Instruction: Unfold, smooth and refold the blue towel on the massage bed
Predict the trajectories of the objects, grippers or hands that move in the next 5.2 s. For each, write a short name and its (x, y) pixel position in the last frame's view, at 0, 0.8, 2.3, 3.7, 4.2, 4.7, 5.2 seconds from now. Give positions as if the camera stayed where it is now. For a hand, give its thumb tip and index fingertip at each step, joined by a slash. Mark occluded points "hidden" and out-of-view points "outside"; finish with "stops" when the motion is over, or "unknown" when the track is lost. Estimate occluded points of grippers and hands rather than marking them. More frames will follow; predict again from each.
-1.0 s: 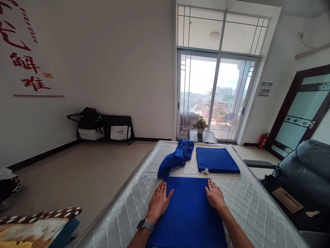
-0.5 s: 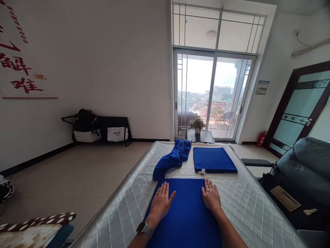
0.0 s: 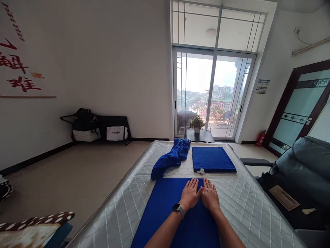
left hand: (201, 188)/(199, 180) (169, 185)/(168, 178) (182, 187)/(180, 179) (206, 199)/(203, 188) (167, 196)/(164, 185) (166, 194)/(160, 185) (166, 195)/(160, 186)
right hand: (203, 189)/(204, 180) (201, 187)/(204, 179) (201, 188)/(204, 179) (203, 197)/(203, 186) (202, 194)/(205, 185) (201, 194)/(204, 185) (202, 205)/(205, 194)

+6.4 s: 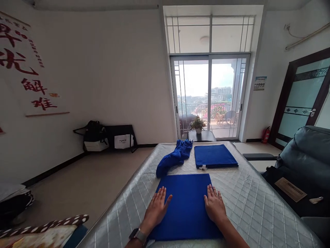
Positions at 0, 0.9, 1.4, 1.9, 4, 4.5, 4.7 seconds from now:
left hand: (170, 200)/(169, 190) (165, 199)/(161, 190) (210, 216)/(208, 199) (161, 219)/(163, 203) unknown
right hand: (206, 197)/(208, 187) (206, 209)/(209, 196) (208, 212)/(206, 199) (207, 209)/(209, 196) (211, 228)/(211, 212) (210, 222)/(209, 208) (207, 205)/(208, 194)

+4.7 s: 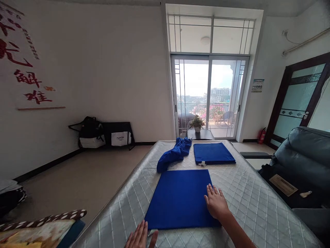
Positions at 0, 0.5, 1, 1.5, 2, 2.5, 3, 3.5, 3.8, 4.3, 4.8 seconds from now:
right hand: (206, 197)/(207, 187) (208, 202)/(205, 191) (206, 198)/(208, 188) (206, 192)/(207, 182) (205, 188)/(207, 179) (205, 188)/(207, 179) (205, 188)/(207, 179) (202, 177)/(204, 170) stops

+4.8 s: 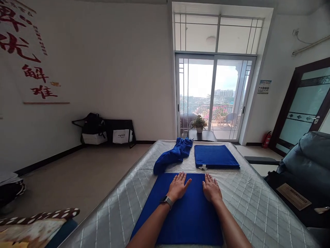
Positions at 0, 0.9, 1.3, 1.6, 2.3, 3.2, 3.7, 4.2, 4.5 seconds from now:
left hand: (190, 181)/(187, 174) (170, 179)/(167, 173) (170, 179)/(167, 173) (170, 179)/(168, 173) (170, 179)/(168, 174) (202, 183)/(199, 176) (171, 180)/(170, 174) (169, 179)/(168, 174) (171, 177)/(168, 173)

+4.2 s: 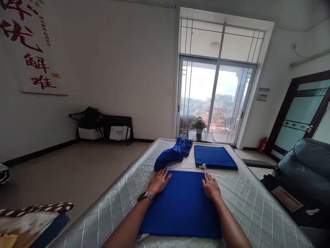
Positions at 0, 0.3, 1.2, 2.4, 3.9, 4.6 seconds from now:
left hand: (170, 176)/(168, 171) (173, 173)/(170, 170) (171, 182)/(169, 174) (156, 182)/(157, 176) (178, 188)/(177, 179) (161, 190)/(160, 180)
right hand: (203, 181)/(205, 173) (203, 181)/(205, 174) (204, 181)/(205, 174) (204, 180)/(205, 174) (203, 192)/(206, 183) (204, 192)/(207, 183)

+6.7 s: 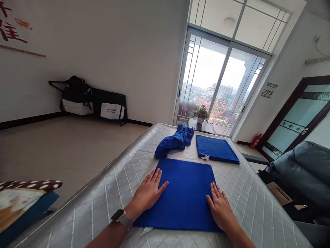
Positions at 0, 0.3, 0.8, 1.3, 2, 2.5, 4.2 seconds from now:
left hand: (167, 184)/(162, 172) (167, 184)/(161, 172) (216, 215)/(216, 193) (167, 200)/(168, 183) (157, 204)/(160, 187) (167, 208)/(168, 188) unknown
right hand: (208, 195)/(211, 184) (208, 197)/(212, 186) (211, 201)/(209, 189) (211, 197)/(213, 185) (210, 216)/(213, 201) (213, 220)/(217, 204) (207, 192)/(211, 181)

